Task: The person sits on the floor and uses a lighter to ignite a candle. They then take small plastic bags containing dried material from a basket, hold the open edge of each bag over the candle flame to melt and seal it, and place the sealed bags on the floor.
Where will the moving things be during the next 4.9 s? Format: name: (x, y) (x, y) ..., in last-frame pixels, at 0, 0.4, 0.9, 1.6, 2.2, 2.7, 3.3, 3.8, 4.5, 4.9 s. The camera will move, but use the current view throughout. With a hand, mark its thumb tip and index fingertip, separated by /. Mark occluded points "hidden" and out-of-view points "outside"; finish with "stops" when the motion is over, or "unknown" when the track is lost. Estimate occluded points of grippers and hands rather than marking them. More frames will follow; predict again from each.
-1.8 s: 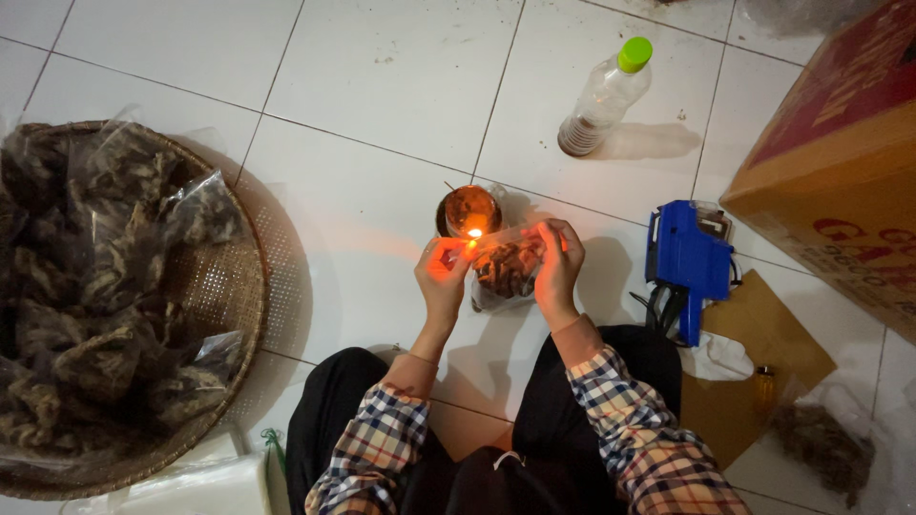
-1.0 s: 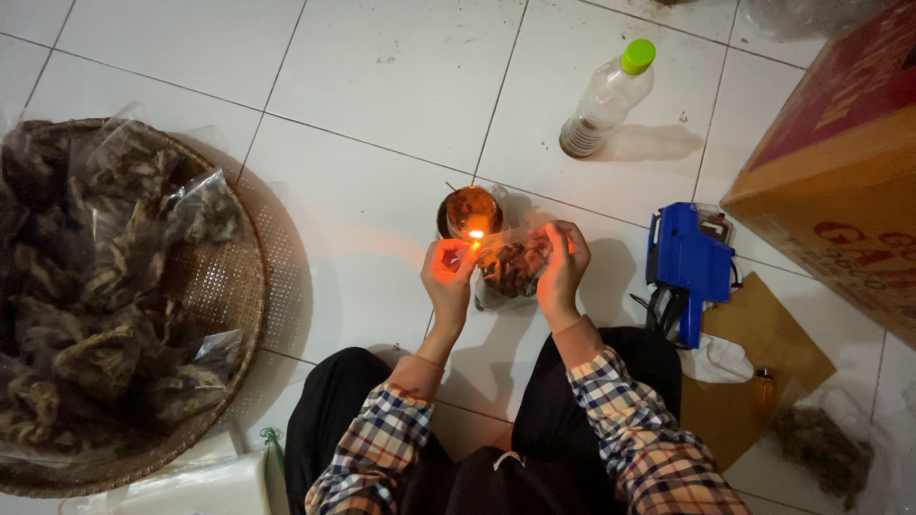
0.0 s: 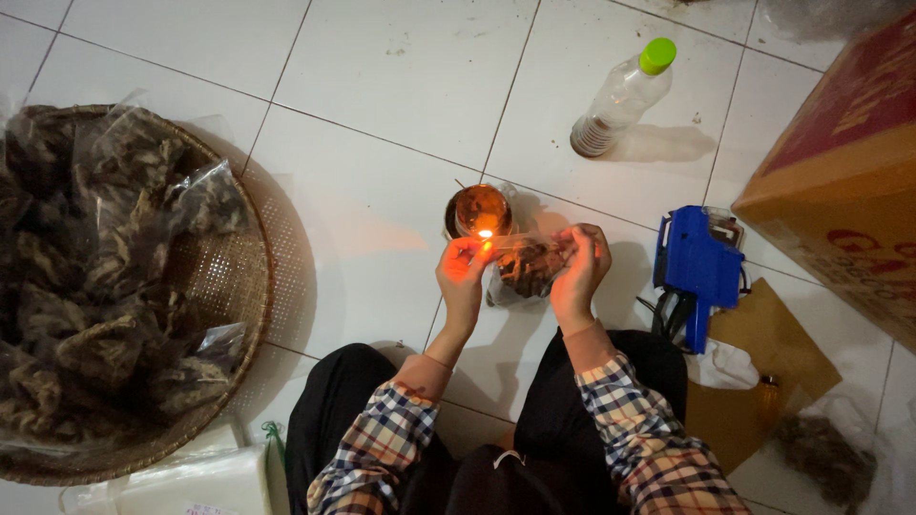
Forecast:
clear plastic bag of dried material: (527, 267) (529, 268) (528, 269) (511, 267) (497, 273) (497, 297) (500, 311) (514, 336) (515, 366) (517, 372)
clear plastic bag of dried material: (105, 352) (105, 352) (105, 352) (105, 352) (105, 352) (105, 352) (105, 352) (105, 352) (105, 352) (96, 328)
left hand: (484, 247)/(481, 246) (483, 247)/(483, 245) (482, 247)/(487, 243) (457, 246)/(462, 246) (439, 245)/(442, 247) (469, 282)/(468, 278) (455, 279)/(454, 278) (479, 315)/(478, 315) (206, 352)/(141, 350) (171, 337)/(133, 337)
right hand: (579, 230)/(572, 232) (586, 235)/(578, 237) (589, 235)/(580, 236) (562, 230)/(556, 232) (541, 230)/(537, 231) (474, 288)/(482, 273) (568, 302)/(577, 283) (527, 320)/(538, 277) (507, 343)/(498, 319) (523, 326)/(514, 330)

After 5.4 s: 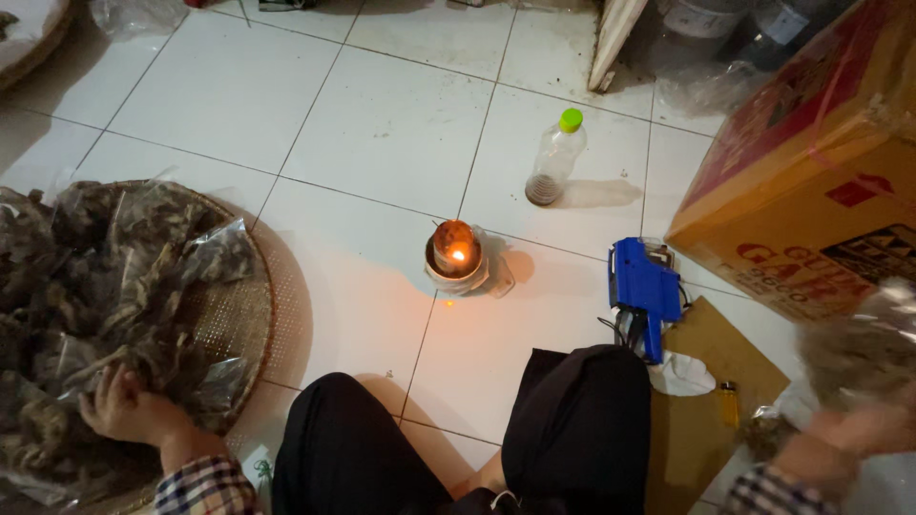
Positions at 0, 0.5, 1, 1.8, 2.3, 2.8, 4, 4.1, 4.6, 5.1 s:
clear plastic bag of dried material: (859, 358) (831, 433) stops
clear plastic bag of dried material: (114, 372) (78, 392) (414, 325) (463, 326) (466, 323) (462, 334) (477, 323) (478, 324) (463, 309) (463, 314)
left hand: (116, 377)/(110, 368) (19, 405)/(30, 391) (348, 315)/(364, 312) (471, 350)/(457, 310) (464, 335)/(453, 296) (481, 355)/(473, 313) (474, 333)/(467, 307) (465, 324)/(465, 309) (433, 305)/(440, 305) (425, 316)/(434, 305)
right hand: (877, 392)/(905, 384) (733, 354)/(738, 339) (455, 355)/(458, 291) (467, 349)/(469, 308) (468, 340)/(470, 296) (484, 334)/(472, 323) (508, 328)/(499, 299) (505, 319)/(497, 294) (500, 289)/(485, 299) (499, 300)/(491, 293)

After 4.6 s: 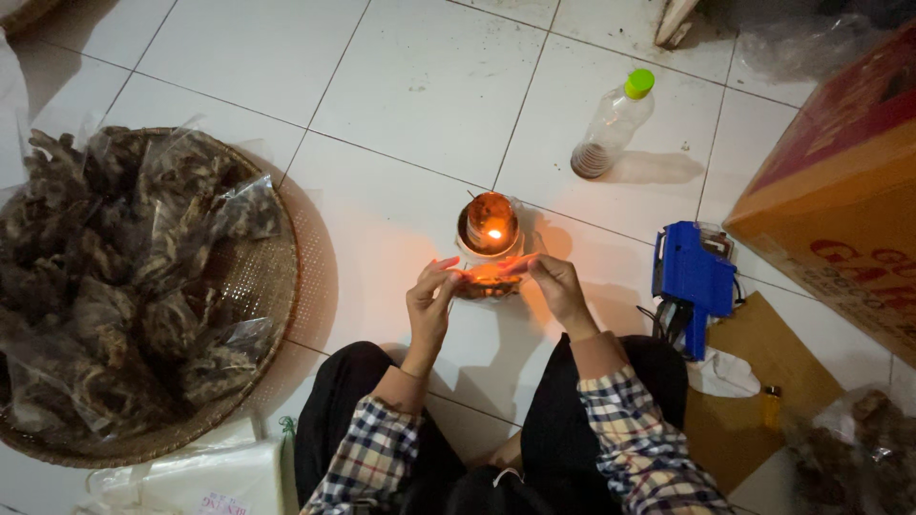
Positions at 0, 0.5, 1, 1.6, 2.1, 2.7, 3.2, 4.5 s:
left hand: (458, 275)/(465, 276) (449, 286)/(460, 275) (448, 287)/(462, 284) (485, 275)/(481, 260) (482, 270)/(480, 259) (483, 254)/(475, 249) (481, 251)/(474, 245) (470, 252)/(465, 249)
right hand: (531, 262)/(513, 270) (528, 273)/(521, 265) (530, 273)/(524, 270) (536, 269)/(528, 269) (502, 267)/(502, 257) (501, 253)/(504, 247) stops

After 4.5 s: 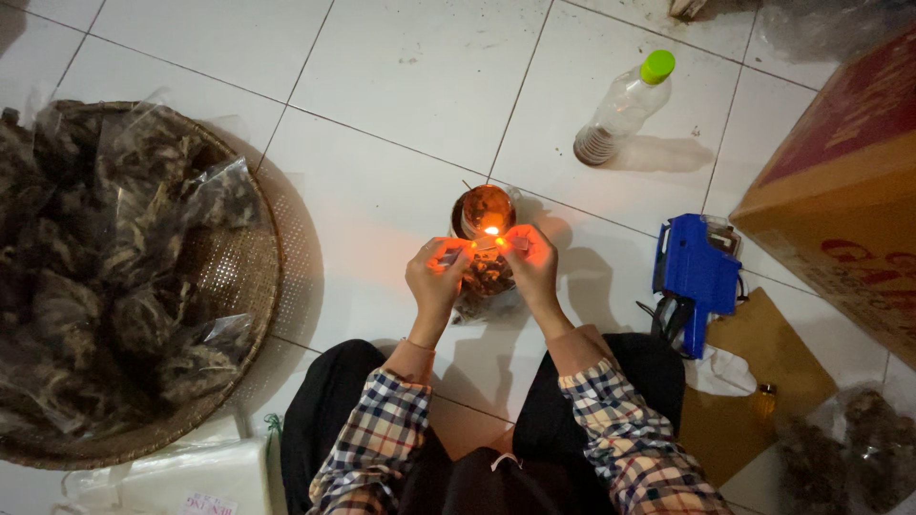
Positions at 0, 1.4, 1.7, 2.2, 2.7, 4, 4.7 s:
clear plastic bag of dried material: (484, 282) (478, 281) (477, 283) (471, 286) (462, 290) (496, 280) (504, 276)
left hand: (467, 247)/(462, 244) (455, 253)/(452, 252) (454, 254)/(451, 252) (448, 254)/(445, 254) (440, 257)/(436, 256) (470, 246)/(465, 242) (481, 244)/(474, 242)
right hand: (501, 241)/(507, 240) (502, 243)/(501, 241) (502, 242)/(500, 241) (498, 243)/(496, 241) (494, 245)/(488, 244) (534, 235)/(532, 236) (547, 234)/(545, 235)

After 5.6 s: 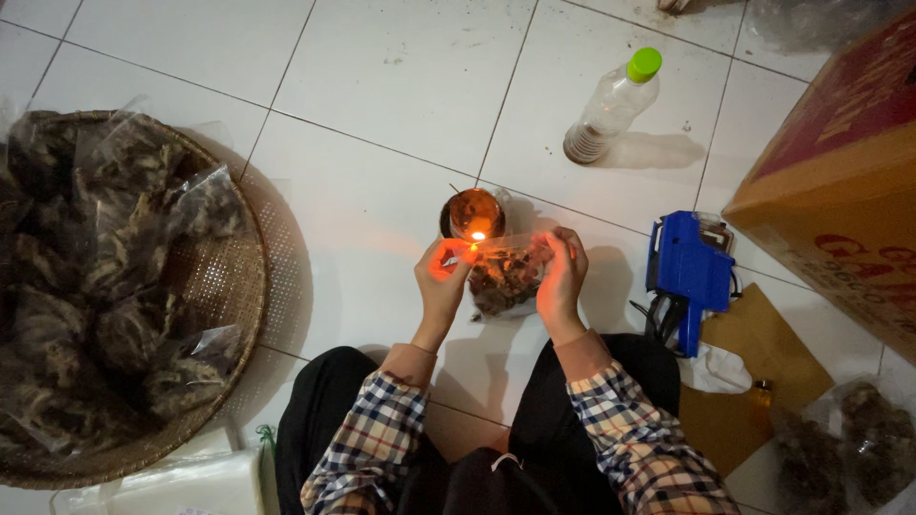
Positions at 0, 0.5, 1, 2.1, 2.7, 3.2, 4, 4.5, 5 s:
clear plastic bag of dried material: (504, 276) (505, 276) (507, 275) (512, 278) (515, 278) (516, 278) (527, 297) (523, 324) (877, 347)
left hand: (471, 251)/(468, 250) (470, 250)/(468, 247) (471, 251)/(468, 249) (473, 250)/(471, 246) (474, 250)/(474, 248) (474, 254)/(473, 250) (488, 276)/(484, 273) (480, 291)/(473, 282) (183, 368)/(127, 377)
right hand: (555, 235)/(551, 234) (557, 235)/(553, 234) (558, 235)/(554, 234) (570, 236)/(566, 236) (577, 240)/(571, 240) (576, 235)/(580, 232) (561, 267)/(564, 261) (584, 306)/(587, 301) outside

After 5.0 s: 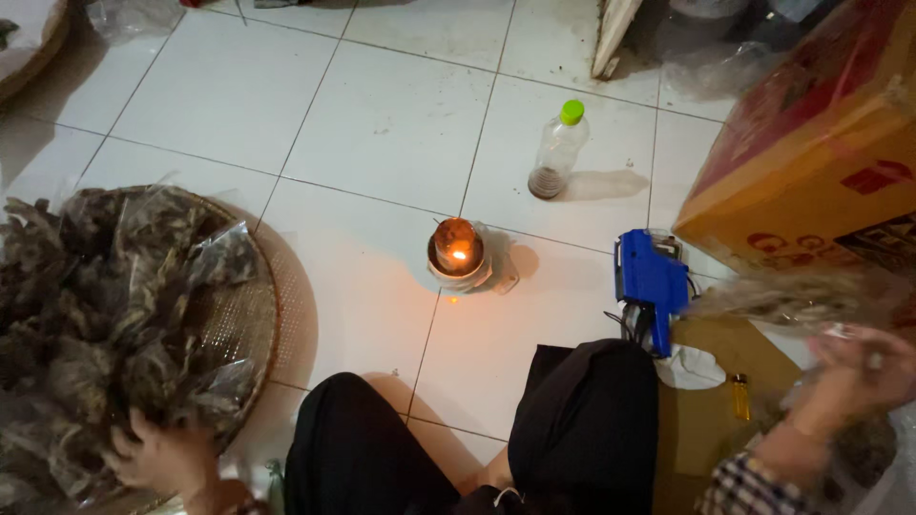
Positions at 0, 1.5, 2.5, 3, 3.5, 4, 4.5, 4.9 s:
clear plastic bag of dried material: (794, 300) (761, 379) stops
clear plastic bag of dried material: (215, 396) (223, 348) (454, 337) (457, 322) (461, 324) (470, 328) (469, 322) (477, 333)
left hand: (195, 403)/(144, 411) (224, 340)/(221, 343) (434, 306)/(445, 295) (463, 345)/(458, 301) (468, 333)/(459, 307) (463, 324)/(463, 310) (461, 313)/(458, 308) (455, 312)/(448, 312)
right hand: (849, 335)/(863, 337) (491, 289)/(491, 285) (462, 361)/(451, 323) (463, 345)/(462, 308) (473, 331)/(468, 309) (488, 314)/(492, 319) (498, 294)/(486, 295) (504, 287)/(492, 293)

